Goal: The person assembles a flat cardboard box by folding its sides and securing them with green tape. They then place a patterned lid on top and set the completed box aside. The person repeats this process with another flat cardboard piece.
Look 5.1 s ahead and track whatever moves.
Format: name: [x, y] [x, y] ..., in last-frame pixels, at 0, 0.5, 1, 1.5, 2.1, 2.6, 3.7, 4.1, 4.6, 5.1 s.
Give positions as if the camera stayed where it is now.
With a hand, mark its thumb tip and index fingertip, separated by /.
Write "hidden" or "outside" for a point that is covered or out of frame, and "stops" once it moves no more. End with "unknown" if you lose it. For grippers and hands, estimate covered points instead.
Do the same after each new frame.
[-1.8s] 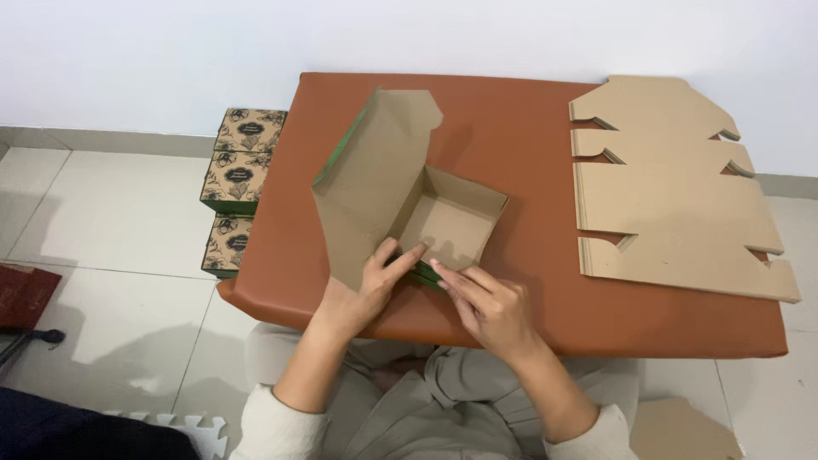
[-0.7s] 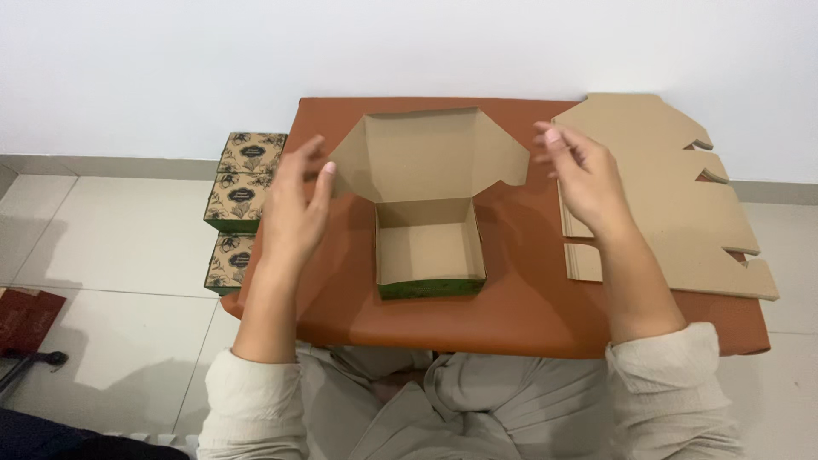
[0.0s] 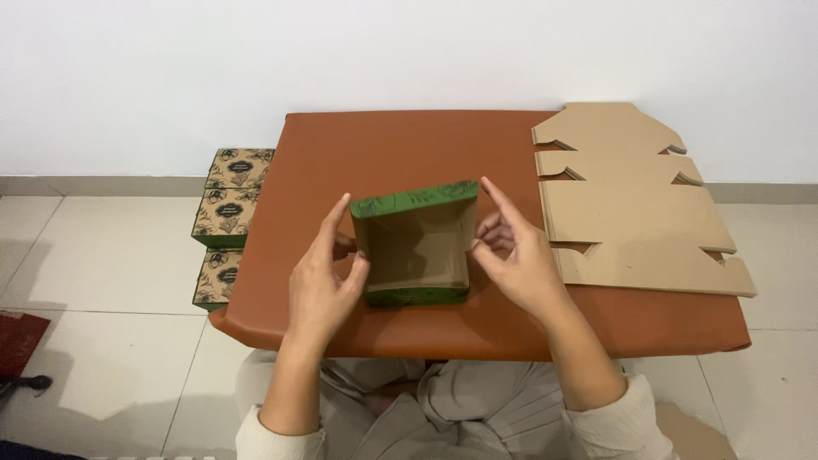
floral cardboard box with green sides: [415, 245] [416, 256] [415, 251] [414, 251] [413, 250] [414, 251] [415, 251] [411, 253] [369, 210] [361, 208]
left hand: [361, 261]/[344, 198] [361, 278]/[354, 223] [364, 269]/[357, 224] [374, 289]/[371, 257] [368, 287]/[379, 281] [367, 294]/[378, 285] [374, 294]/[386, 281] [382, 314]/[354, 272] [324, 233]/[318, 233] [329, 214]/[330, 216]
right hand: [480, 246]/[487, 181] [463, 278]/[465, 214] [471, 254]/[463, 219] [465, 277]/[456, 253] [470, 277]/[456, 269] [469, 285]/[459, 269] [467, 287]/[458, 271] [454, 317]/[457, 288] [463, 328]/[474, 285] [584, 347]/[603, 312]

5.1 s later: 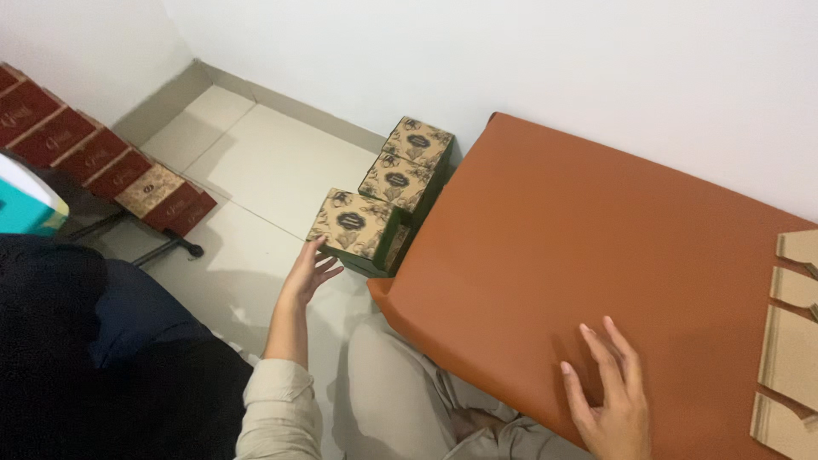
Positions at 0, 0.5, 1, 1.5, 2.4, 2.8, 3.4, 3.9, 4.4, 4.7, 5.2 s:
floral cardboard box with green sides: [355, 230] [373, 226] [363, 236] [220, 295] stops
flat die-cut cardboard box blank: [795, 348] [795, 348] [795, 348] [795, 348] [641, 214] [671, 206] [619, 213] [446, 263] [420, 251] stops
left hand: [324, 237]/[327, 238] [348, 228]/[329, 230] [335, 241]/[319, 242] unknown
right hand: [569, 366]/[584, 331] [575, 363]/[591, 337] [563, 366]/[581, 333] [623, 324]/[647, 280] [602, 298]/[596, 275] [613, 300]/[608, 275] [619, 286]/[604, 276] [433, 359]/[423, 345] [474, 343]/[453, 326] [461, 347]/[449, 322] [465, 345]/[453, 322]

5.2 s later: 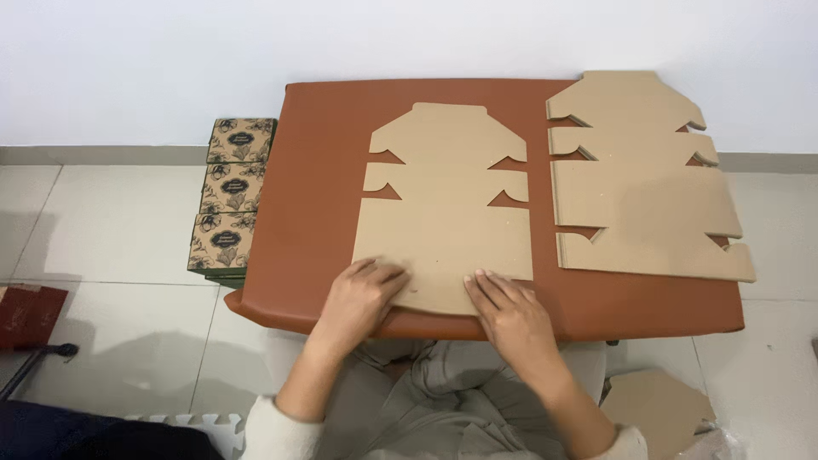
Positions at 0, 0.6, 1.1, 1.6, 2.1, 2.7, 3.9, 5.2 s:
flat die-cut cardboard box blank: [445, 213] [444, 215] [444, 212] [441, 208] [443, 214] [427, 222] [408, 226] [413, 225]
left hand: [393, 290]/[406, 279] [438, 347]/[445, 309] [435, 331]/[441, 315] [430, 339]/[444, 320] [420, 339]/[437, 313] [365, 341]/[350, 300] [472, 334]/[473, 281] [469, 285]/[469, 280]
right hand: [478, 306]/[468, 284] [477, 318]/[462, 308] [443, 291]/[417, 276] [452, 293]/[452, 269] [442, 326]/[436, 285] [442, 336]/[434, 308] [498, 323]/[473, 289] [499, 286]/[504, 286]

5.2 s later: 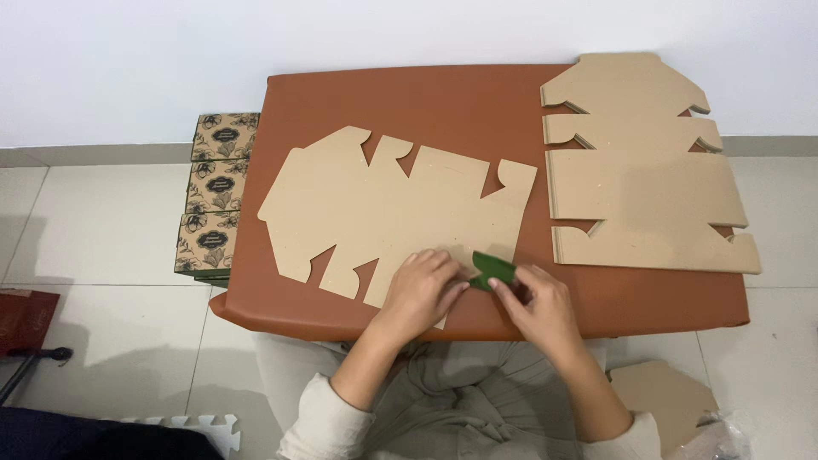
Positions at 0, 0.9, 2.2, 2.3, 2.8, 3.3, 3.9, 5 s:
flat die-cut cardboard box blank: [403, 224] [395, 231] [392, 247] [391, 248] [391, 248] [394, 247] [400, 218] [376, 220]
left hand: [463, 285]/[463, 280] [457, 291]/[455, 256] [407, 289]/[387, 270] [402, 294]/[385, 263] [397, 294]/[377, 252] [387, 293]/[383, 251] [356, 265]/[380, 265] [423, 334]/[389, 292]
right hand: [494, 286]/[500, 285] [510, 299]/[518, 241] [443, 300]/[466, 307] [446, 295]/[468, 292] [431, 304]/[412, 298] [477, 304]/[467, 303] [517, 224]/[553, 174] [438, 306]/[429, 255]

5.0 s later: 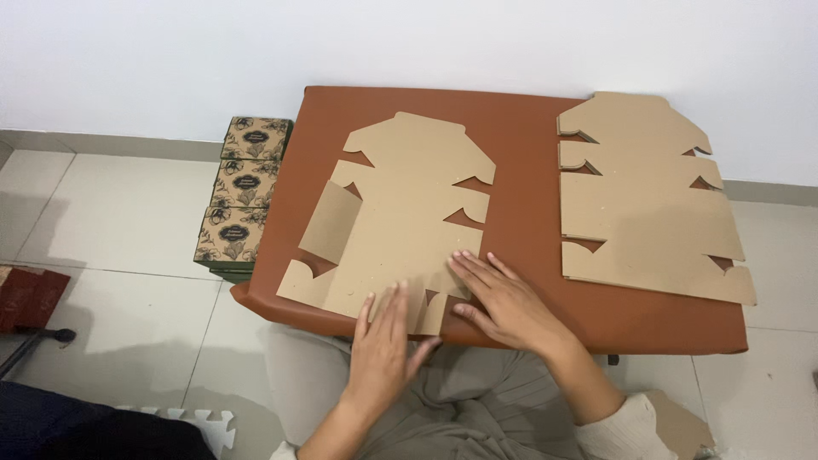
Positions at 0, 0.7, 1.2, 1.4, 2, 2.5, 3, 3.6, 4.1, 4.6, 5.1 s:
flat die-cut cardboard box blank: [401, 222] [437, 228] [433, 220] [432, 219] [433, 221] [432, 225] [404, 232] [399, 246] stops
left hand: [437, 335]/[410, 289] [349, 293]/[373, 284] [398, 287]/[366, 288] [395, 286]/[368, 275] [394, 286]/[372, 268] [396, 294]/[397, 285] [427, 325]/[431, 301] [368, 262]/[370, 250] [363, 250]/[369, 224] [381, 251]/[387, 228] [414, 271]/[413, 218]
right hand: [453, 309]/[448, 260] [450, 287]/[433, 273] [429, 252]/[424, 223] [423, 253]/[424, 208] [450, 252]/[446, 206] [452, 260]/[441, 240] [495, 271]/[475, 257] [485, 246]/[467, 231] [455, 225]/[470, 196] [445, 219]/[449, 193] [440, 228]/[432, 207]

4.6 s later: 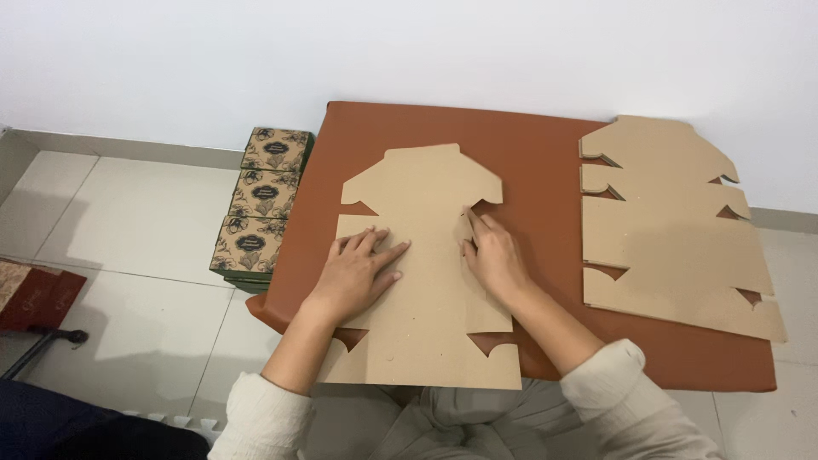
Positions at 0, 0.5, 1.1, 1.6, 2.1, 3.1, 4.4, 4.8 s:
left hand: [401, 272]/[406, 248] [433, 294]/[434, 239] [434, 292]/[436, 238] [433, 293]/[435, 239] [434, 298]/[415, 222] [372, 264]/[345, 215] [371, 245]/[368, 241] [388, 268]/[378, 235]
right hand: [465, 242]/[470, 216] [460, 250]/[452, 229] [457, 255]/[457, 224] [461, 272]/[461, 256] [471, 226]/[478, 185] [400, 280]/[399, 242] stops

